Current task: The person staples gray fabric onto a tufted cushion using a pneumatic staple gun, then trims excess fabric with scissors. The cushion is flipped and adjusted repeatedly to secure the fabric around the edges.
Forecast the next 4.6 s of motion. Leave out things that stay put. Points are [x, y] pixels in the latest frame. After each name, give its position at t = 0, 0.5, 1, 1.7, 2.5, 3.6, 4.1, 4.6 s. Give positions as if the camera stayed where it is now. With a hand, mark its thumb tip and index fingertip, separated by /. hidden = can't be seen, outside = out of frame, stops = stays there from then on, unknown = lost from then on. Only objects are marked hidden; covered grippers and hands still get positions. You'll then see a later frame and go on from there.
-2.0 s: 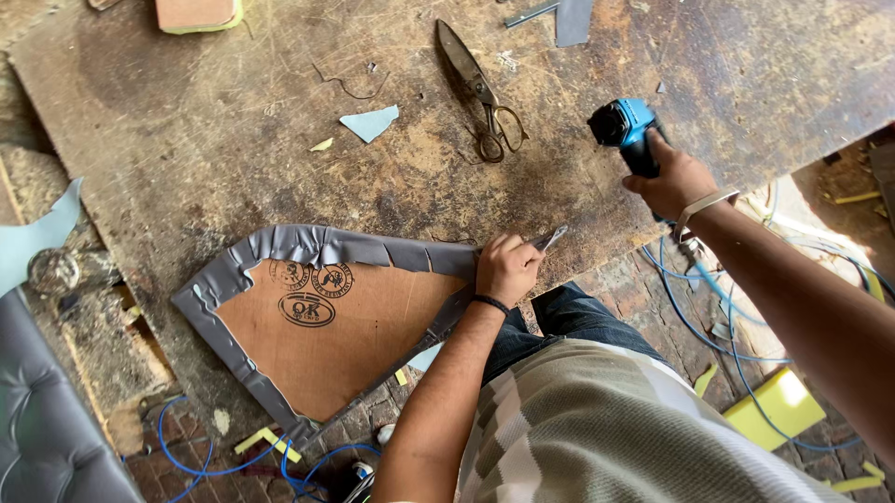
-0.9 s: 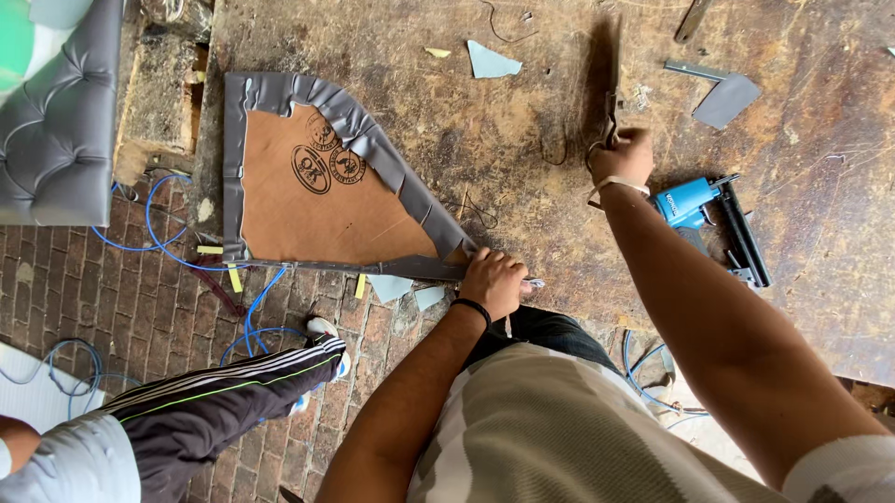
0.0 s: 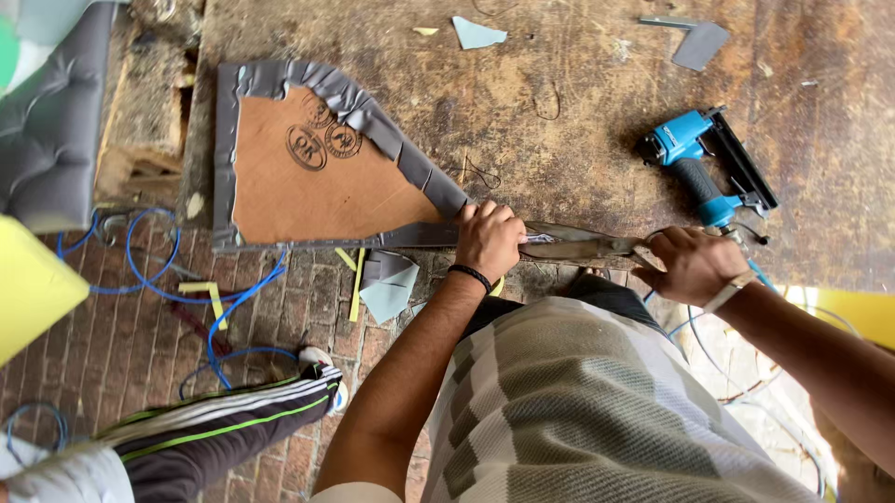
gray tufted cushion with wooden back: [322, 168] [320, 172] [331, 182] [327, 182] [334, 154] [387, 187] [359, 129] [389, 98]
large metal scissors: [601, 247] [568, 238] [576, 238] [554, 239] [575, 147] [580, 155] stops
left hand: [520, 235]/[518, 240] [508, 233]/[512, 238] [512, 234]/[514, 241] [490, 196]/[490, 198] [415, 207]/[435, 163] [466, 158]/[455, 107] [445, 92]/[461, 102] [454, 84]/[478, 89]
right hand: [637, 273]/[651, 244] [597, 263]/[605, 231] [612, 264]/[624, 240] [581, 278]/[601, 257] [588, 196]/[598, 182] [485, 107]/[484, 132] [479, 94]/[469, 114] [482, 112]/[473, 120]

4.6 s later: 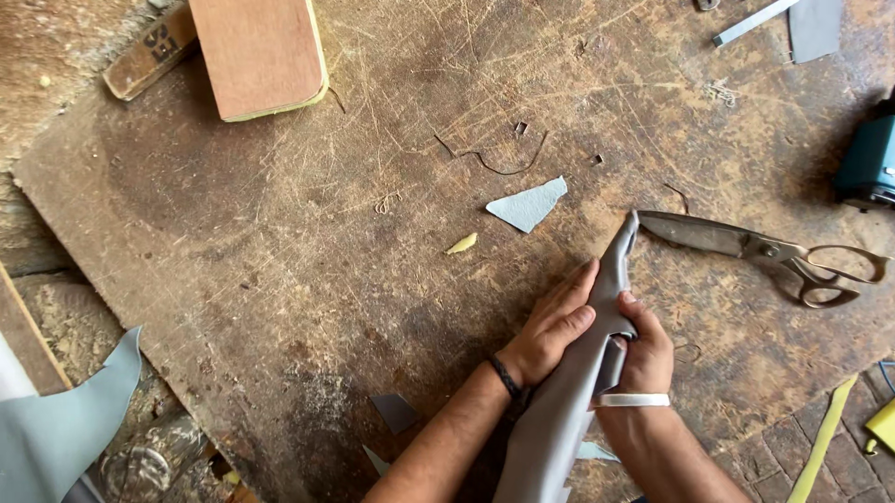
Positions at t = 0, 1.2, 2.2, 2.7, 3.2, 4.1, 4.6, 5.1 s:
gray tufted cushion with wooden back: [559, 419] [544, 477] [489, 463] [482, 453] [484, 447] [512, 484] outside outside
blue pneumatic staple gun: [873, 161] [873, 161] [662, 266] [655, 264] [649, 281] [706, 325] [696, 321] [696, 321]
left hand: [591, 307]/[592, 260] [597, 305]/[591, 240] [582, 295]/[587, 230] [582, 296]/[591, 235] [582, 316]/[588, 225] [587, 295]/[569, 225] [549, 383]/[537, 342] [559, 414]/[549, 359]
right hand: [627, 293]/[605, 295] [817, 242]/[859, 217] [682, 291]/[701, 287] [679, 293]/[696, 284] [672, 314]/[686, 308] [682, 357]/[694, 305] [603, 351]/[577, 359] [601, 374]/[601, 380]

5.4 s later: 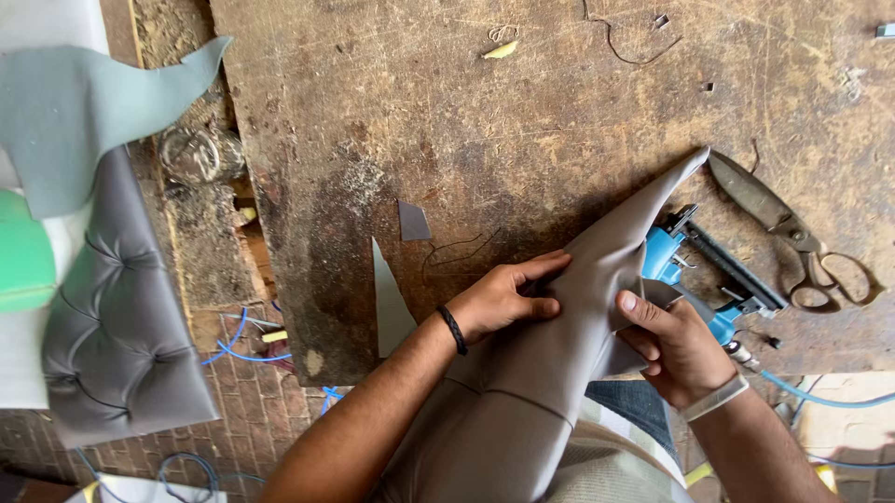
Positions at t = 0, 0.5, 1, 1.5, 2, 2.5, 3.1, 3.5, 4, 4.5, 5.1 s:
gray tufted cushion with wooden back: [524, 384] [550, 380] [569, 309] [436, 291] [421, 290] [408, 294] [416, 294] [417, 305] [415, 310] [424, 313] [424, 299]
blue pneumatic staple gun: [706, 277] [706, 277] [706, 277] [706, 277] [706, 277] [663, 249] [649, 281] [628, 303] [613, 303] [611, 332] [611, 314]
left hand: [557, 311]/[565, 259] [576, 295]/[563, 289] [572, 352]/[619, 284] [547, 190]/[570, 238] [562, 224]/[555, 182] [532, 224]/[559, 166] [541, 231]/[565, 178] [525, 261]/[562, 175] [492, 242]/[515, 198] [538, 197]/[546, 205] [558, 207]/[556, 198]
right hand: [619, 291]/[623, 311] [626, 295]/[644, 333] [629, 308]/[610, 317] [572, 241]/[558, 246] [557, 238]/[542, 233] [631, 281]/[703, 219] [624, 307]/[627, 308] [608, 324]/[598, 305] [588, 329]/[582, 319] [584, 366]/[570, 334] [586, 346]/[593, 354]

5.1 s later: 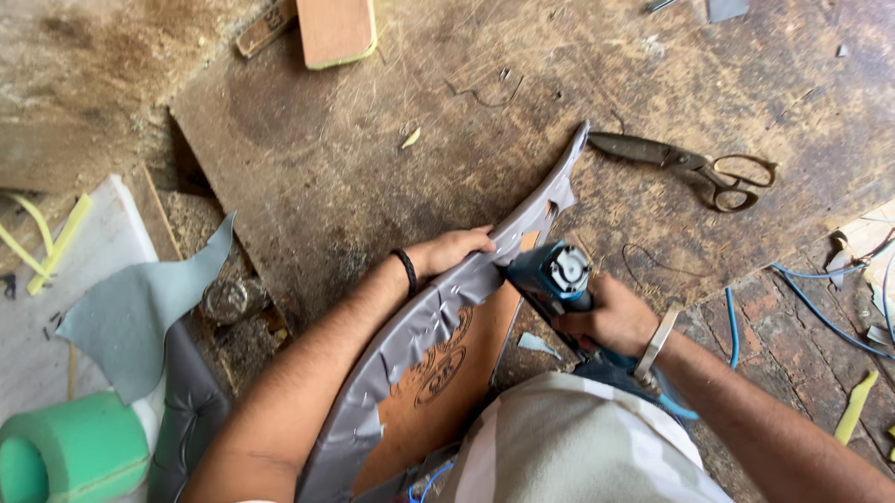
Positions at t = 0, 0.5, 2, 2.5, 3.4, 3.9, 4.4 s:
gray tufted cushion with wooden back: [434, 356] [423, 363] [420, 371] [423, 372] [427, 375] [426, 373] [423, 367]
blue pneumatic staple gun: [562, 291] [551, 308] [634, 250] [628, 254] [594, 239] [573, 251] [584, 254]
left hand: [494, 238]/[502, 238] [511, 236]/[512, 204] [516, 239]/[510, 204] [515, 249]/[519, 203] [515, 253]/[517, 206] [507, 279]/[516, 202] [490, 298]/[493, 218]
right hand: [558, 325]/[568, 330] [550, 339]/[557, 339] [537, 240]/[539, 255] [585, 287]/[614, 238] [588, 242]/[598, 250] [572, 263]/[585, 270] [581, 265]/[596, 271]

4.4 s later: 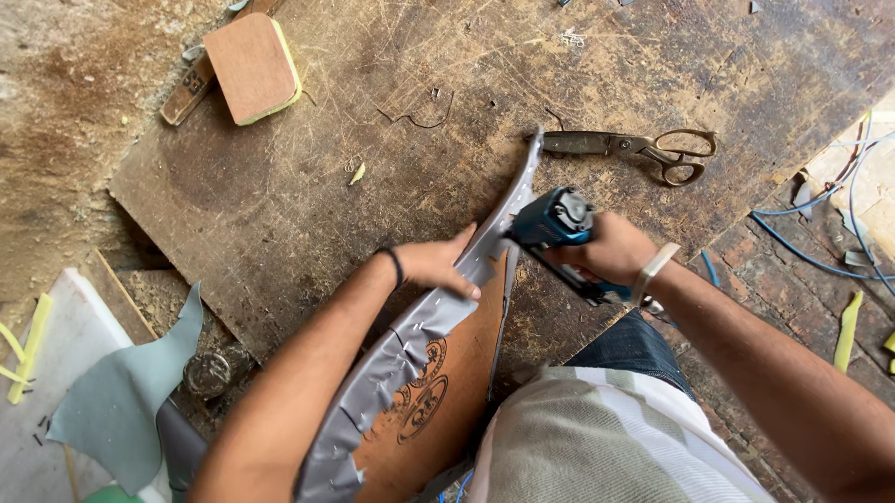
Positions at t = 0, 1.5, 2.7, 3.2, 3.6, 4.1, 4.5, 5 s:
gray tufted cushion with wooden back: [422, 377] [414, 323] [377, 250] [387, 249] [390, 249] [390, 254] [386, 251] [382, 247]
blue pneumatic staple gun: [562, 240] [645, 40] stops
large metal scissors: [629, 145] [629, 145] [592, 167] [630, 152] [673, 188] [665, 298] [609, 290] [595, 287]
left hand: [471, 304]/[464, 222] [458, 389]/[444, 353] [539, 290]/[533, 297] [543, 265]/[559, 278] [545, 266]/[554, 270] [547, 269]/[551, 274] stops
right hand: [554, 258]/[571, 261] [575, 235]/[537, 201] [631, 164]/[623, 144] [684, 168]/[673, 137] [695, 207]/[701, 216] [708, 268]/[731, 289] [647, 271]/[654, 301] [641, 271]/[647, 307]

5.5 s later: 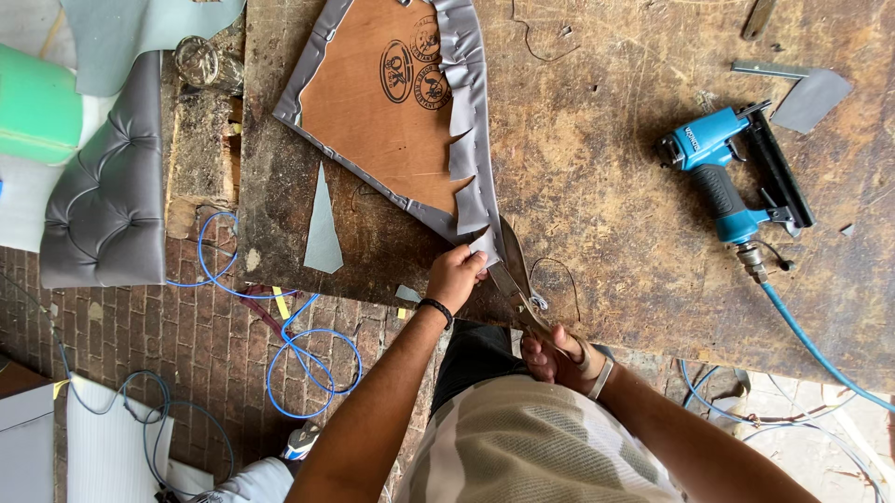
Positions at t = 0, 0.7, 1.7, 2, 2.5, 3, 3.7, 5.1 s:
gray tufted cushion with wooden back: [403, 112] [408, 112] [407, 95] [405, 95] [423, 95] [412, 92] [415, 90] [412, 99]
large metal scissors: [523, 293] [513, 273] [505, 232] [508, 232] [513, 240] [505, 209] [514, 199] [511, 133]
small gray fabric offcut: hidden [487, 254] [476, 194] [472, 178] [450, 163] [437, 136] stops
left hand: [486, 253]/[486, 263] [489, 252]/[490, 256] [482, 211]/[481, 221] [477, 190]/[469, 203] [460, 176]/[457, 187] [479, 154]/[479, 167] [473, 134]/[462, 140] [465, 145]/[462, 162]
right hand: [561, 326]/[543, 350] [519, 314]/[534, 338] [511, 269]/[527, 297] [511, 267]/[529, 295] [516, 283]/[535, 304] [523, 233]/[513, 267] [535, 223]/[529, 255] [533, 151]/[544, 179]

